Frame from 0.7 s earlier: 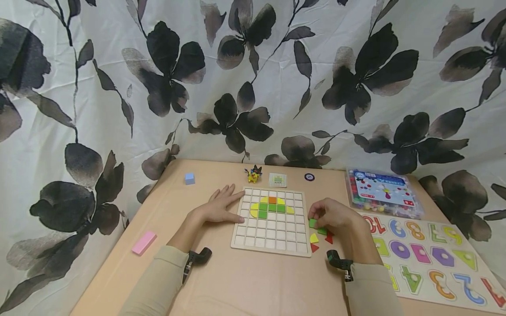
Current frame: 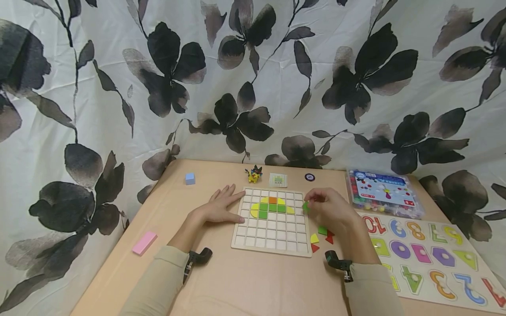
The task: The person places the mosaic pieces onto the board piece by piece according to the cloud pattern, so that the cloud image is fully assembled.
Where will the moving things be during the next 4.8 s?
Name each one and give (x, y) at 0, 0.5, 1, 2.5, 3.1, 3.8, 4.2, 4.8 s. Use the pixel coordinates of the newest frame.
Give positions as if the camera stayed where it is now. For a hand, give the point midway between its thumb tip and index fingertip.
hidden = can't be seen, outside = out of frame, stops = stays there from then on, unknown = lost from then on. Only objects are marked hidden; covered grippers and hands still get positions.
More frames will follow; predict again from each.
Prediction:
green square tile: (305, 208) (290, 203) (278, 205) (273, 215) stops
right hand: (305, 205) (290, 201) (279, 206) (272, 218) (283, 203) (309, 193) (322, 205) (320, 227)

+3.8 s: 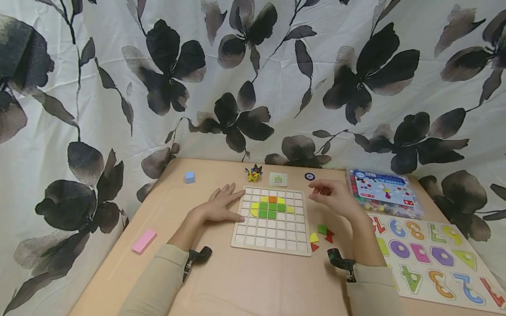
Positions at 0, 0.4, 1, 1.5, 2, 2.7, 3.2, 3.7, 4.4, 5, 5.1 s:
green square tile: (322, 229) (322, 229) (322, 229) (321, 229) (320, 228) (315, 214) (303, 202) (293, 204) (284, 212) (282, 216) (282, 216)
right hand: (308, 192) (321, 204) (320, 226) (319, 230) (318, 230) (314, 212) (304, 202) (293, 206) (283, 215) (281, 219) (281, 219)

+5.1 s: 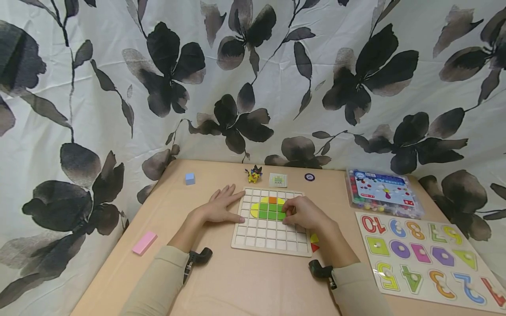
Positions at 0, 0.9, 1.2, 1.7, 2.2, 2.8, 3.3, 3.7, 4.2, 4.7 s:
yellow quarter-circle tile: (314, 238) (314, 238) (314, 238) (314, 238) (314, 237) (313, 234) (309, 224) (306, 213) (299, 210) (295, 211)
right hand: (281, 219) (287, 212) (297, 211) (308, 230) (313, 240) (312, 237) (308, 225) (305, 216) (298, 213) (293, 212)

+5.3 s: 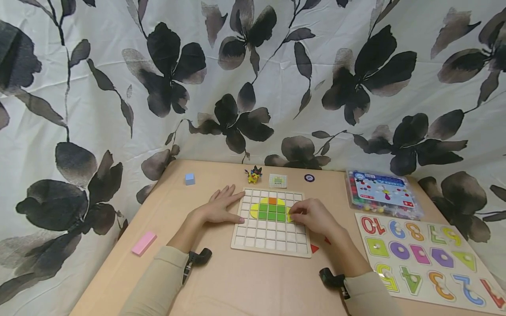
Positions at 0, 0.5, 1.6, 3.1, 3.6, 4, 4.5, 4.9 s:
red triangle tile: (329, 235) (329, 235) (329, 235) (328, 234) (327, 234) (320, 226) (305, 210) (291, 205)
right hand: (288, 217) (288, 219) (305, 203) (326, 236) (326, 235) (320, 227) (304, 212) (289, 206)

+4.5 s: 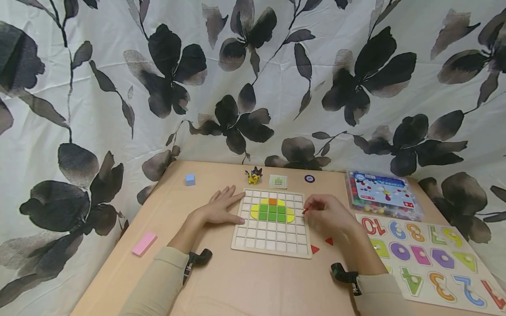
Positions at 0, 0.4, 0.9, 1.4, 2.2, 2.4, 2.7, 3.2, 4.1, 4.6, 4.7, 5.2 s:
red triangle tile: (305, 211) (291, 205) (274, 209) (262, 218) (261, 225) stops
right hand: (304, 213) (289, 206) (273, 208) (261, 220) (260, 227) (259, 227) (259, 228) (259, 225) (293, 204) (312, 207) (316, 211) (328, 235)

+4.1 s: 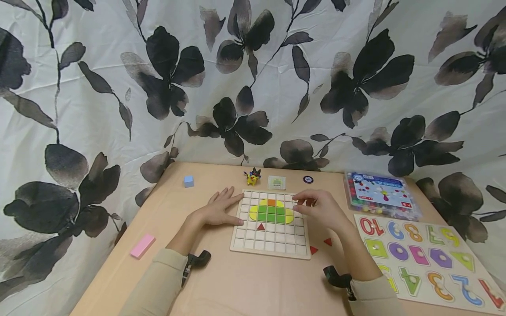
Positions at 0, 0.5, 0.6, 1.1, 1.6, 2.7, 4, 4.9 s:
red triangle tile: (328, 241) (328, 241) (328, 241) (328, 241) (327, 241) (322, 230) (289, 207) (271, 221)
right hand: (292, 205) (310, 209) (315, 213) (326, 237) (325, 244) (322, 235) (289, 206) (270, 223)

